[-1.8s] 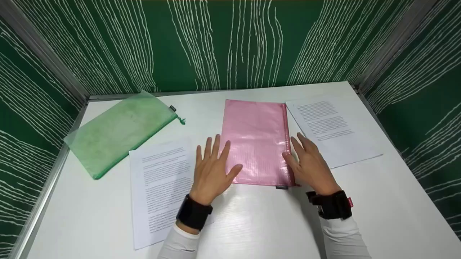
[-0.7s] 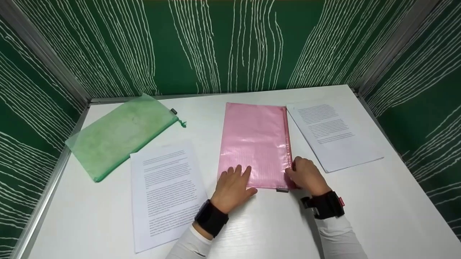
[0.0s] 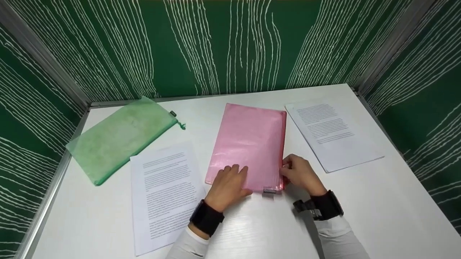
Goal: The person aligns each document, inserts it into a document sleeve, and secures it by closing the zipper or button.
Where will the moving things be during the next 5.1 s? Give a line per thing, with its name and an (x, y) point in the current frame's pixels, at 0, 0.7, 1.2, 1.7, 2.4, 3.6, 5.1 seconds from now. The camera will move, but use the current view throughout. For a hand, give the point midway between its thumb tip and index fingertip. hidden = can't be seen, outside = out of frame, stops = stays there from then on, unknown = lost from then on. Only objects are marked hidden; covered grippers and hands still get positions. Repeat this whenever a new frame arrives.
pink mesh document sleeve with red zipper: (249, 147) (246, 142) (245, 139) (245, 145) (239, 147) (234, 130) (240, 140)
left hand: (257, 179) (263, 170) (259, 159) (252, 155) (243, 144) (251, 96) (262, 102)
right hand: (291, 167) (285, 158) (289, 152) (285, 157) (283, 153) (275, 131) (270, 100)

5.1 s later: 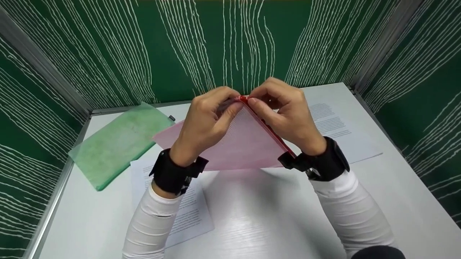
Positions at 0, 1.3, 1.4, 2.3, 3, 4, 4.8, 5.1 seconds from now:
left hand: (252, 102) (249, 112) (250, 112) (240, 108) (230, 106) (227, 105) (223, 104) (221, 103)
right hand: (260, 100) (256, 112) (256, 112) (260, 116) (264, 120) (270, 122) (273, 124) (275, 125)

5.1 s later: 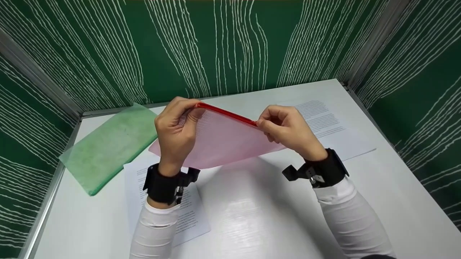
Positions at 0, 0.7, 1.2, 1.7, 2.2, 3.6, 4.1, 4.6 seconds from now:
left hand: (213, 104) (208, 105) (206, 104) (202, 104) (199, 104) (197, 104) (193, 103) (191, 102)
right hand: (269, 125) (272, 125) (273, 125) (275, 124) (279, 124) (285, 126) (289, 125) (291, 126)

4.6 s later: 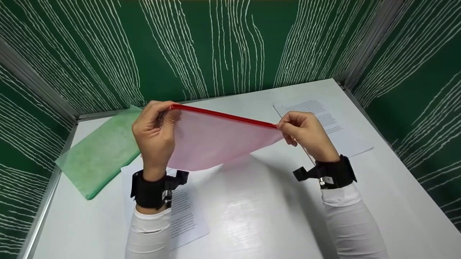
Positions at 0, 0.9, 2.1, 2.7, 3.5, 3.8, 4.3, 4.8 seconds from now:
left hand: (188, 105) (188, 105) (184, 105) (180, 105) (181, 101) (181, 101) (179, 101) (184, 103)
right hand: (288, 127) (291, 128) (300, 130) (302, 131) (304, 136) (305, 139) (307, 140) (307, 142)

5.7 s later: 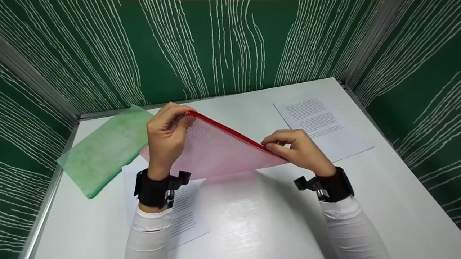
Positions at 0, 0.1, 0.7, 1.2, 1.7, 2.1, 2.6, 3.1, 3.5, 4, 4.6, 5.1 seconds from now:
pink mesh document sleeve with red zipper: (214, 149) (214, 149) (217, 153) (228, 139) (234, 123) (241, 150) (239, 145) (250, 141) (258, 131) (265, 134) (262, 142) (250, 158)
left hand: (204, 112) (205, 112) (209, 111) (206, 106) (264, 164) (271, 163) (266, 151) (268, 152) (278, 166) (257, 152) (231, 136) (222, 141)
right hand: (275, 145) (272, 146) (265, 154) (268, 146) (267, 137) (269, 136) (269, 136) (277, 125) (285, 125) (291, 126) (296, 129) (284, 130)

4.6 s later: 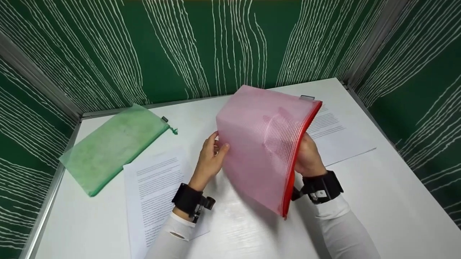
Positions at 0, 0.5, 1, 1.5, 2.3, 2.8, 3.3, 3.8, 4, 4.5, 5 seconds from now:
pink mesh document sleeve with red zipper: (264, 142) (251, 159) (245, 155) (249, 152) (248, 152) stops
white printed paper document: (323, 127) (323, 127) (323, 127) (323, 127) (323, 127) (323, 127) (323, 127) (322, 131) (322, 135) (319, 138) (321, 140)
left hand: (233, 136) (223, 141) (220, 146) (231, 158) (233, 166) (254, 164) (302, 165) (315, 159) (315, 157) (316, 161) (317, 161)
right hand: (298, 130) (286, 131) (295, 131) (288, 140) (289, 145) (305, 140) (338, 135) (340, 148) (343, 153) (348, 163) (346, 166)

